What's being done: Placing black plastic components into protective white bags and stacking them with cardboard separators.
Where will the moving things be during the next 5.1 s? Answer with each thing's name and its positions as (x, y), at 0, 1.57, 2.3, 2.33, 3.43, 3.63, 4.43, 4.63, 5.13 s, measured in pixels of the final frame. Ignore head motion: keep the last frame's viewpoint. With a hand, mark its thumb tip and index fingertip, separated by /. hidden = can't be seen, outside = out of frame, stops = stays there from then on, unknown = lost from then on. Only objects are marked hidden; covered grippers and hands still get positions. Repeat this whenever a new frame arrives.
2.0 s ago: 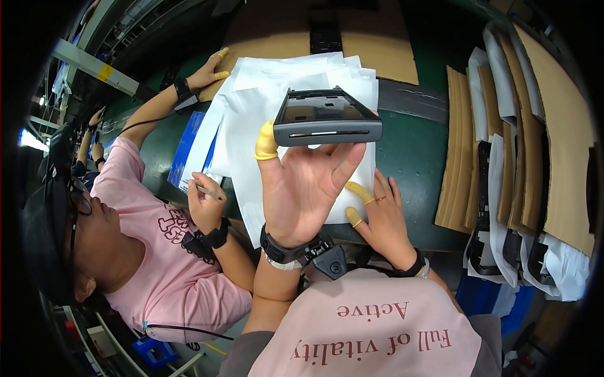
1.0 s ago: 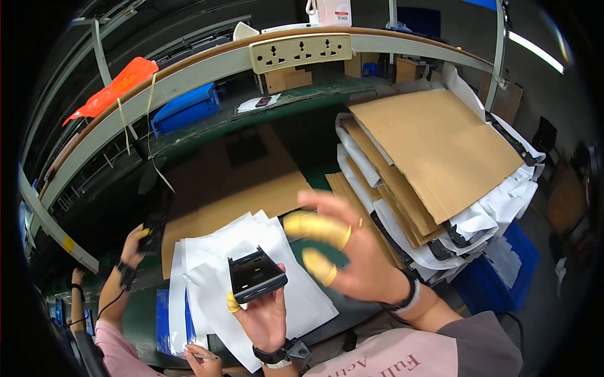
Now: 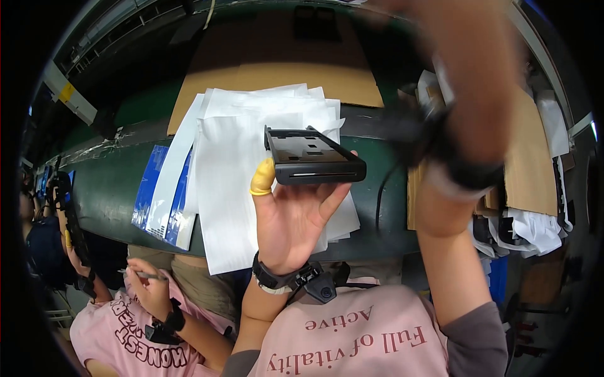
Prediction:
black plastic housing: (310, 154) (308, 170) (296, 185) (294, 186) (294, 190) (299, 193) stops
long yellowish tape strip: (210, 13) (210, 13) (210, 13) (210, 13) outside outside outside outside outside
left hand: (266, 157)/(325, 134) (270, 201)/(306, 171) (295, 217)/(265, 183) (299, 217)/(269, 184) (286, 218)/(261, 184) (279, 214)/(252, 177) (349, 20)/outside (354, 10)/outside outside

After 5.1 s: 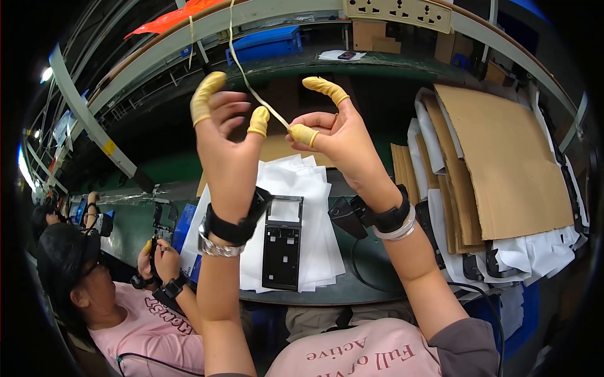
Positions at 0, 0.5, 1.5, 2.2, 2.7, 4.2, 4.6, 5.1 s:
black plastic housing: (282, 242) (282, 242) (282, 242) (282, 242) (282, 242) (285, 239) (275, 241) (267, 240)
long yellowish tape strip: (242, 74) (248, 63) (258, 61) (213, 66) stops
small piece of tape: hidden hidden (312, 78) (231, 146) (256, 174) (270, 240) (298, 259) (274, 256)
left hand: (260, 110)/(226, 78) (284, 135)/(293, 96) (284, 161)/(301, 145) (218, 159)/(194, 121) (256, 191)/(189, 156) (277, 234)/(288, 234) (267, 221)/(284, 220) (257, 214)/(272, 213)
right hand: (295, 130)/(308, 88) (301, 134)/(312, 78) (353, 87)/(344, 60) (328, 132)/(285, 75) (271, 180)/(294, 81) (274, 241)/(284, 188) (296, 256)/(307, 204) (283, 253)/(292, 207)

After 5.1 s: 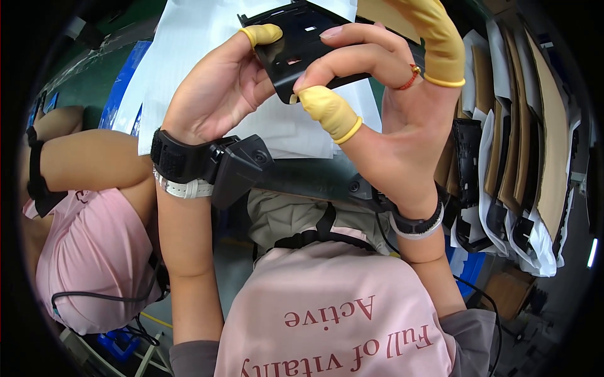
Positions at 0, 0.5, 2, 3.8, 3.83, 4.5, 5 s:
black plastic housing: (302, 45) (298, 39) (315, 79) hidden hidden hidden hidden
stack of white foam bags: (222, 57) (222, 57) (222, 57) (222, 57) (222, 57) (281, 59) (271, 56)
left hand: (252, 27)/(283, 32) (247, 24)/(280, 27) (269, 97)/(265, 83) (293, 141)/(300, 78) (285, 144)/(289, 79) outside (212, 73)/(184, 62)
right hand: (307, 99)/outside (305, 93)/outside (374, 94)/(382, 55) unknown

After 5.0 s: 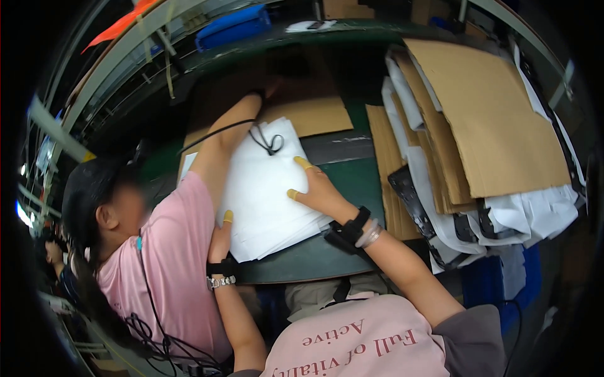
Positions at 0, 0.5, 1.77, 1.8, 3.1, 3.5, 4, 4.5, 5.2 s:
black plastic housing: hidden hidden (560, 142) (560, 143) (316, 117) (289, 178) (279, 184) (270, 183) (284, 186)
stack of white foam bags: (262, 190) (279, 186) hidden hidden (254, 182) stops
left hand: (229, 213)/(209, 207) (250, 220)/(226, 202) (537, 105)/(547, 104) (536, 104)/(545, 107) (289, 184)/(299, 179) (279, 223)/(284, 215) (279, 234)/(278, 225) (293, 219)/(266, 197) (246, 232)/(306, 199)
right hand: (290, 193)/(300, 158) (289, 195)/(286, 180) (296, 175)/(295, 155) (297, 172)/(296, 153) (289, 193)/(282, 180) (305, 178)/(296, 173) (300, 188)/(299, 182) (305, 200)/(306, 189) (311, 196)/(299, 188)

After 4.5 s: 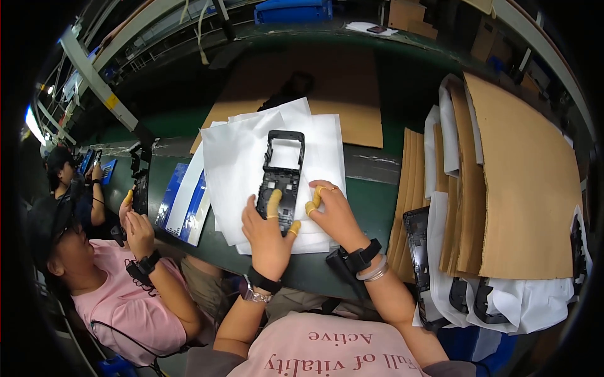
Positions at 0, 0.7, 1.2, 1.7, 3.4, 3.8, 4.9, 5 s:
black plastic housing: (280, 181) (286, 199) (291, 165) (341, 143) hidden hidden (356, 107) (356, 107)
black plastic housing: (578, 250) hidden hidden hidden (573, 262) (561, 156) (296, 159) (289, 161)
white foam bag: (581, 226) hidden hidden hidden (577, 239) (519, 159) (265, 177) (265, 179)
left hand: (293, 224)/(272, 194) (235, 237)/(309, 218) (245, 167)/(297, 146) (342, 212)/(330, 157) (565, 241)/(575, 219) (531, 213)/(510, 130) (283, 208)/(276, 182) (279, 206)/(271, 182)
right hand: (311, 208)/(315, 197) (318, 207)/(309, 194) (314, 196)/(310, 181) (312, 201)/(308, 187) (313, 170)/(314, 150) (279, 188)/(282, 167) (314, 207)/(330, 169) (317, 209)/(332, 171)

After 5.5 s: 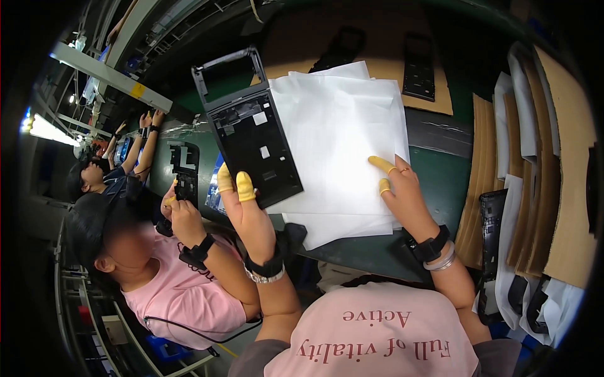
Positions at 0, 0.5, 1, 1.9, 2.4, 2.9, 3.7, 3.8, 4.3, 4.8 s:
black plastic housing: (247, 132) (309, 142) (321, 150) (309, 159) (262, 34) (290, 54) stops
stack of white foam bags: (335, 156) (335, 156) (335, 156) (335, 156) (335, 156) (335, 156) (346, 158) (351, 150) (341, 155) (343, 160)
left hand: (244, 174)/(236, 155) (286, 223)/(274, 181) (297, 224)/(280, 180) (327, 207)/(344, 219) (256, 58)/(250, 52) (263, 52)/(254, 54) (341, 173)/(324, 135) (338, 169)/(318, 127) (296, 145)/(301, 141) (313, 162)/(321, 154)
right hand: (386, 183)/(383, 170) (385, 183)/(378, 165) (384, 183)/(378, 164) (384, 183)/(374, 162) (384, 186)/(375, 163) (384, 186)/(378, 166) (382, 183)/(382, 146) (384, 182)/(385, 148) (380, 177)/(398, 134) (378, 176)/(400, 133)

